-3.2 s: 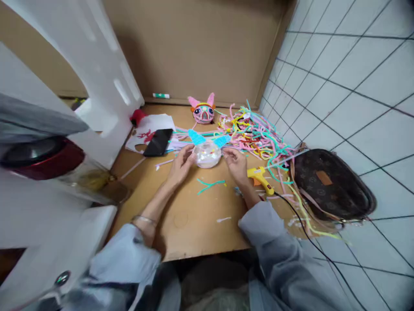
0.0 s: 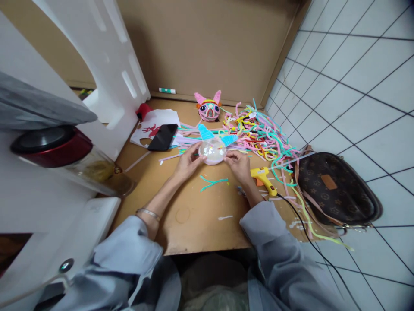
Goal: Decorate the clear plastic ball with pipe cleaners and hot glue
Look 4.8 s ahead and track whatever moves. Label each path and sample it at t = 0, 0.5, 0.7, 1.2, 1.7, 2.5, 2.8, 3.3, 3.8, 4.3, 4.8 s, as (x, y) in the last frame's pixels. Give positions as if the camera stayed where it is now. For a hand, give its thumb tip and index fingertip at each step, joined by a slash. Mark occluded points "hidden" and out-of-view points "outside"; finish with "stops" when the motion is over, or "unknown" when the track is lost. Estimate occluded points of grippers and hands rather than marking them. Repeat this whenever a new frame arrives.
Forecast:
teal pipe cleaner: (213, 182) (213, 182) (213, 182) (213, 182) (213, 182) (213, 182) (209, 186) (195, 191) (222, 178) (234, 179) (233, 188)
left hand: (207, 157)/(204, 143) (205, 155)/(201, 142) (204, 154)/(201, 142) (188, 148)/(190, 159) (194, 152)/(197, 156) (188, 149)/(188, 155) (183, 148)/(185, 161) (197, 155)/(193, 157) (223, 180)/(220, 178) (208, 165)/(202, 175) (212, 168)/(214, 165)
right hand: (223, 158)/(225, 158) (223, 158)/(224, 154) (225, 156)/(224, 153) (229, 157)/(223, 160) (224, 158)/(221, 163) (213, 165)/(210, 168) (216, 185)/(210, 182) (201, 191)/(198, 192) (223, 174)/(224, 178) (256, 177)/(256, 181) (235, 185)/(233, 192)

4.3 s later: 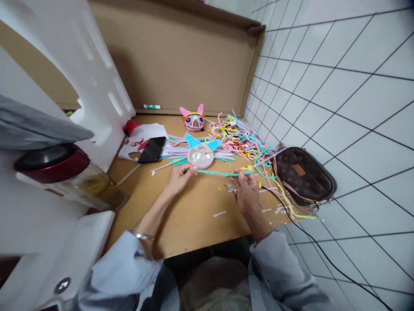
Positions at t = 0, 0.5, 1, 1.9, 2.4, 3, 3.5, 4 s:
teal pipe cleaner: (222, 175) (221, 180) (192, 158) (177, 170) (177, 162) (167, 169) (196, 178) (238, 157)
left hand: (199, 168)/(194, 178) (202, 169)/(204, 167) (188, 164)/(193, 159) (167, 157)/(175, 154) (165, 155)/(168, 157) (151, 154)/(150, 155) (169, 156)/(169, 157) (177, 158)/(177, 161)
right hand: (239, 171)/(241, 176) (223, 180)/(223, 187) (196, 164)/(195, 166) (183, 177)/(174, 176) (184, 173)/(177, 183) (177, 184)/(175, 189) (205, 191)/(202, 195) (239, 166)/(235, 173)

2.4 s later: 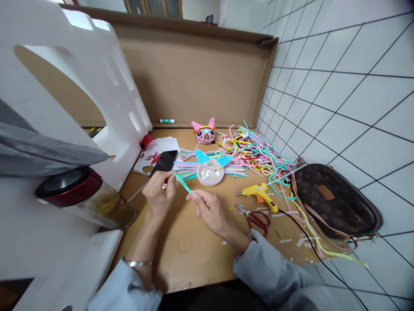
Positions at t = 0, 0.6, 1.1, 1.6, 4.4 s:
teal pipe cleaner: (184, 185) (174, 188) (203, 200) (249, 180) hidden
left hand: (173, 175)/(177, 175) (161, 171)/(161, 172) (178, 174)/(178, 175) (186, 176)/(186, 178) unknown
right hand: (191, 194)/(184, 205) (185, 204)/(182, 210) (213, 214)/(210, 219) (252, 190)/(247, 196) (273, 148)/(273, 137)

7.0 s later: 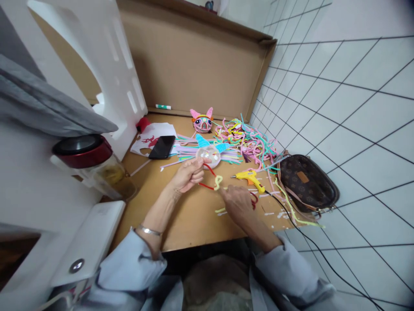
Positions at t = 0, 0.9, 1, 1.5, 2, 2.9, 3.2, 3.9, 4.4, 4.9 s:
red pipe cleaner: (212, 174) (199, 170) (202, 171) (205, 168) (212, 188) (209, 220) (221, 229) (206, 188) (211, 195) (213, 190)
left hand: (202, 160)/(207, 163) (176, 147)/(181, 149) (180, 146)/(184, 150) (197, 159)/(200, 163) (209, 172)/(203, 176) (162, 146)/(162, 153) (216, 178)/(215, 180) (194, 161)/(191, 171) (186, 153)/(186, 150) (205, 168)/(200, 174)
right hand: (228, 194)/(221, 192) (255, 146)/(254, 143) (234, 155)/(230, 153) (216, 167)/(216, 174) (223, 175)/(223, 182) (236, 197)/(231, 195) (219, 186)/(224, 176) (199, 166)/(201, 173) (207, 164)/(206, 173) (206, 166)/(205, 174)

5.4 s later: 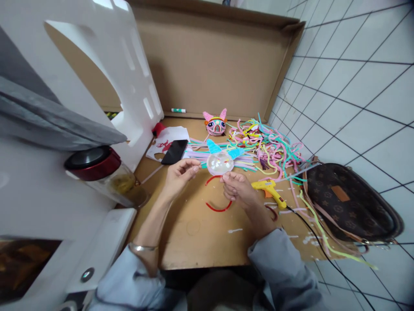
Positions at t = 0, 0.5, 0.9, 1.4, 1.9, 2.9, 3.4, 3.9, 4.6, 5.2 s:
red pipe cleaner: (226, 206) (225, 204) (213, 171) (210, 158) (196, 159) (215, 165) (213, 170) (215, 164) (212, 195) (220, 186)
left hand: (201, 166)/(198, 167) (207, 174)/(202, 182) (194, 164)/(191, 171) (172, 153)/(171, 160) (174, 153)/(171, 158) (213, 187)/(209, 193) (214, 187)/(207, 196) (202, 169)/(193, 181) (204, 175)/(192, 186) (205, 179)/(195, 186)
right hand: (224, 176)/(222, 183) (222, 178)/(220, 184) (229, 175)/(227, 182) (249, 162)/(248, 170) (229, 176)/(223, 165) (222, 177)/(213, 185) (219, 177)/(210, 183) (233, 173)/(227, 180) (226, 176)/(221, 171) (239, 187)/(238, 194)

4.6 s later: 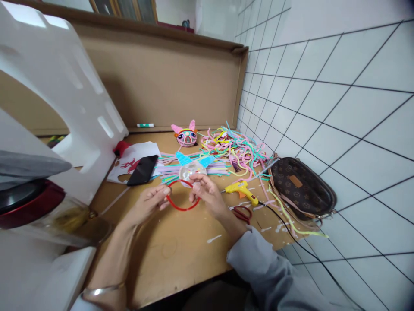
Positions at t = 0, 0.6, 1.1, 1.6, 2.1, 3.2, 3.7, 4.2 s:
red pipe cleaner: (183, 208) (189, 197) (197, 200) hidden hidden hidden hidden hidden
teal pipe cleaner: hidden hidden hidden hidden hidden (206, 182) (203, 188) (192, 170)
left hand: (170, 189)/(162, 203) (172, 193)/(165, 203) (181, 202)/(181, 206) (183, 199)/(185, 198) (185, 199)/(185, 196) (166, 185)/(177, 177) (175, 188)/(178, 188) (182, 174)/(187, 178)
right hand: (192, 186)/(191, 182) (206, 194)/(208, 201) (214, 197)/(220, 198) (251, 139)/(249, 141) (258, 137)/(255, 137) (225, 184)/(231, 196) (225, 199)/(228, 204) (207, 187)/(209, 189)

